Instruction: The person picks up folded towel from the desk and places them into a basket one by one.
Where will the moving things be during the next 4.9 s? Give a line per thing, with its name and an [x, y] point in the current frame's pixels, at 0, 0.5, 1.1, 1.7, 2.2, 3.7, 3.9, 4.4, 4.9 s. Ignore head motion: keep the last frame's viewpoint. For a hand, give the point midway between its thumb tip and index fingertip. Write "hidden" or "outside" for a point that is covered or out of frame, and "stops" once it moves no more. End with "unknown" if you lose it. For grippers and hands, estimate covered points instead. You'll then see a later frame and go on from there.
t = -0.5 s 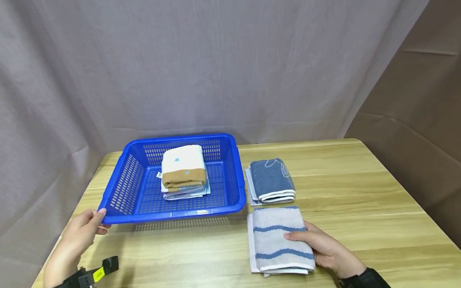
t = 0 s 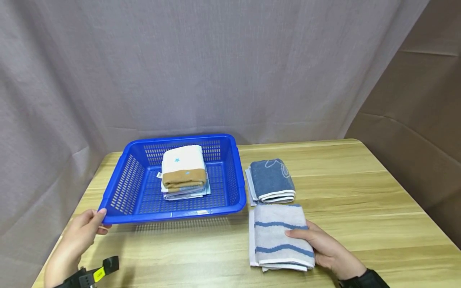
white towel with blue wavy stripes: [282, 236] [284, 232] [287, 229] [290, 228] [290, 226] [272, 221] [268, 219] [255, 212] [242, 205]
right hand: [291, 225] [295, 220] [299, 218] [302, 217] [302, 214] [285, 206] [281, 205] [270, 200] [258, 194]

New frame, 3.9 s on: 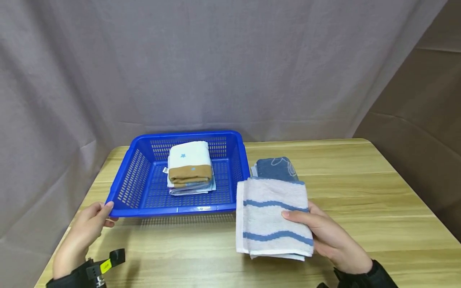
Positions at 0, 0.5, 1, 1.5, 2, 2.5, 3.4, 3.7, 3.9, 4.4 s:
white towel with blue wavy stripes: [274, 218] [262, 210] [248, 203] [239, 197] [232, 194] [227, 188] [213, 181] [209, 178] [205, 176] [199, 169]
right hand: [289, 203] [277, 198] [265, 192] [256, 187] [249, 185] [244, 179] [230, 172] [225, 169] [223, 166] [216, 161]

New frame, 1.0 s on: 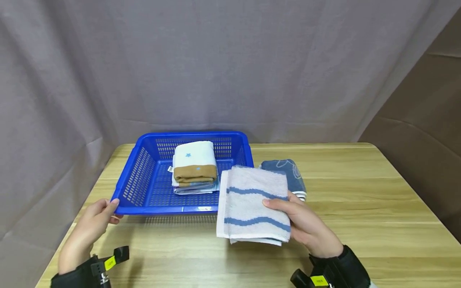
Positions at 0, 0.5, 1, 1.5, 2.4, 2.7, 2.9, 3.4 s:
white towel with blue wavy stripes: [254, 204] [245, 198] [238, 195] [232, 189] [218, 181] [214, 178] [211, 176] [205, 168]
right hand: [271, 193] [262, 189] [255, 186] [250, 180] [236, 172] [231, 169] [228, 166] [222, 161]

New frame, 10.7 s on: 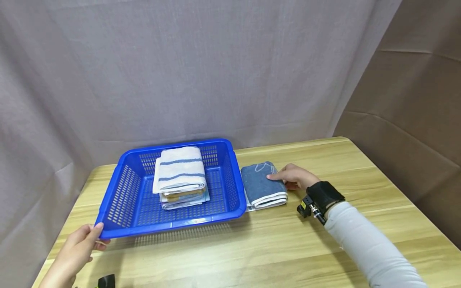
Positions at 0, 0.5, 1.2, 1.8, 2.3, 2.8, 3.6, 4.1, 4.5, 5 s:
dark blue towel with white loop pattern: [264, 185] [264, 185] [268, 183] [268, 183] [269, 182] [276, 180] [280, 176] [281, 175] [281, 169] [281, 160]
right hand: [280, 180] [279, 181] [281, 178] [281, 180] [282, 179] [290, 176] [294, 174] [295, 173] [295, 168] [294, 159]

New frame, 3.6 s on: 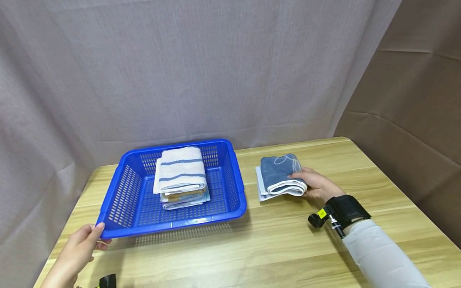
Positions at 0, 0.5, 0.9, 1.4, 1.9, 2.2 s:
dark blue towel with white loop pattern: [281, 176] [282, 175] [281, 170] [281, 160] [274, 151] [265, 150]
right hand: [294, 174] [295, 173] [295, 168] [295, 159] [289, 149] [280, 146]

